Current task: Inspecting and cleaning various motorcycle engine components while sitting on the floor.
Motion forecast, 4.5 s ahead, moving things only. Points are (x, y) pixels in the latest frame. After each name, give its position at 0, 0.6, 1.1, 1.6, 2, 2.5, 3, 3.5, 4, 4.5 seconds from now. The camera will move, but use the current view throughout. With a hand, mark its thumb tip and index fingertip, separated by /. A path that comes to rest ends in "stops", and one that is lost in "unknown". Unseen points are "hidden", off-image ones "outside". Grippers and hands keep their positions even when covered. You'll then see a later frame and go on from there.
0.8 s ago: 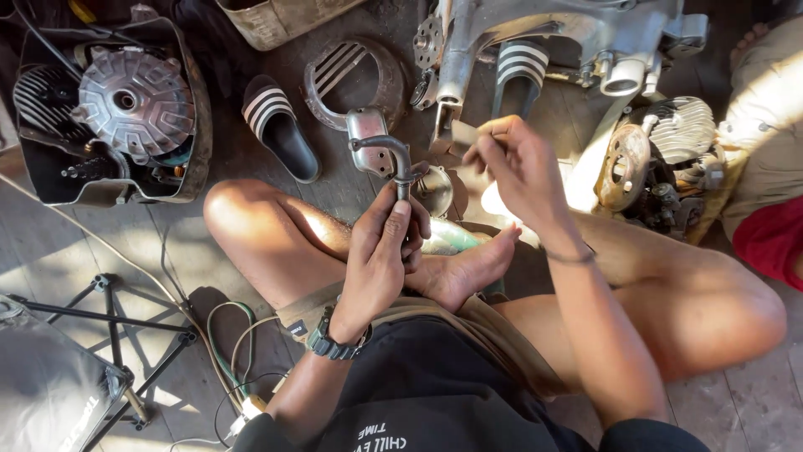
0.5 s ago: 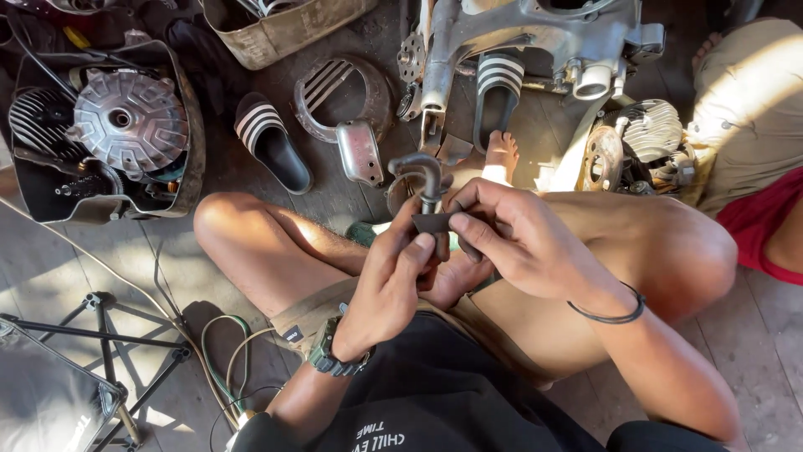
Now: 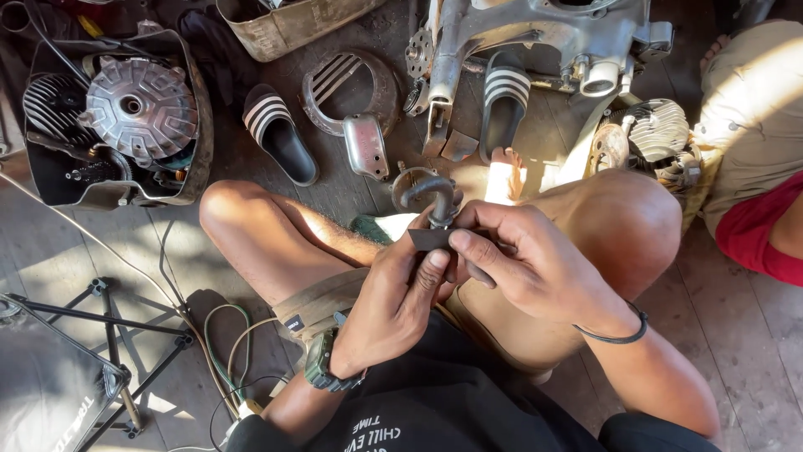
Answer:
bent metal lever shaft: (442, 201) (442, 200) (425, 193) (425, 191) (431, 189) (435, 195) (432, 196) (427, 195) (432, 192) (415, 190)
dark sandpaper strip: (430, 239) (431, 242) (417, 230) (421, 227) (422, 234) (422, 237) (422, 234) (424, 235) (424, 236) (448, 220)
left hand: (446, 255)/(462, 213) (447, 251)/(450, 262) (434, 239)/(433, 246) (436, 239)/(435, 246) (440, 245)/(442, 254) (441, 245)/(442, 245) (438, 244)/(428, 249) (443, 244)/(434, 252) (444, 248)/(437, 266) (421, 233)/(444, 212)
right hand: (461, 247)/(458, 258) (453, 239)/(452, 251) (442, 228)/(442, 243) (448, 229)/(449, 243) (447, 234)/(446, 245) (447, 233)/(442, 245) (447, 233)/(448, 245) (451, 233)/(449, 247) (447, 239)/(446, 248) (469, 238)/(464, 227)

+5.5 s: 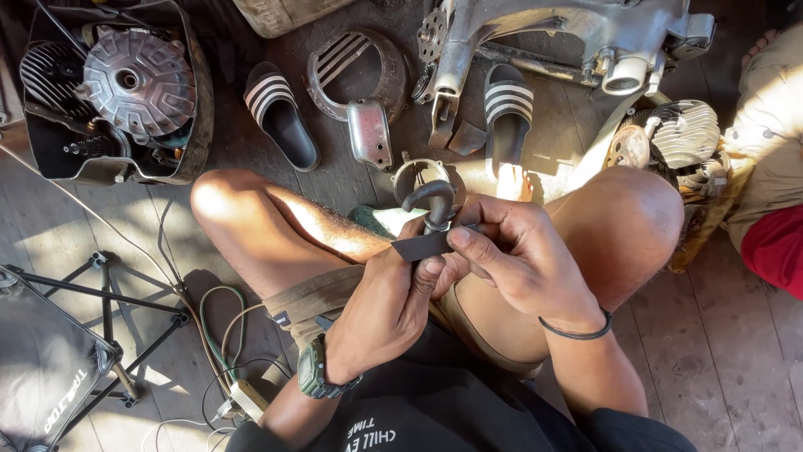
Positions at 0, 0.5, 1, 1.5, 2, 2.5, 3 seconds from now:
left hand: (440, 261)/(441, 247) (439, 261)/(436, 266) (440, 261)/(433, 269) (450, 259)/(445, 269) (449, 255)/(437, 281) (452, 255)/(443, 247) (448, 237)/(447, 228)
right hand: (456, 238)/(461, 252) (456, 240)/(460, 254) (456, 241)/(456, 251) (463, 237)/(460, 245) (463, 235)/(461, 244) (450, 234)/(448, 237) (454, 221)/(454, 242)

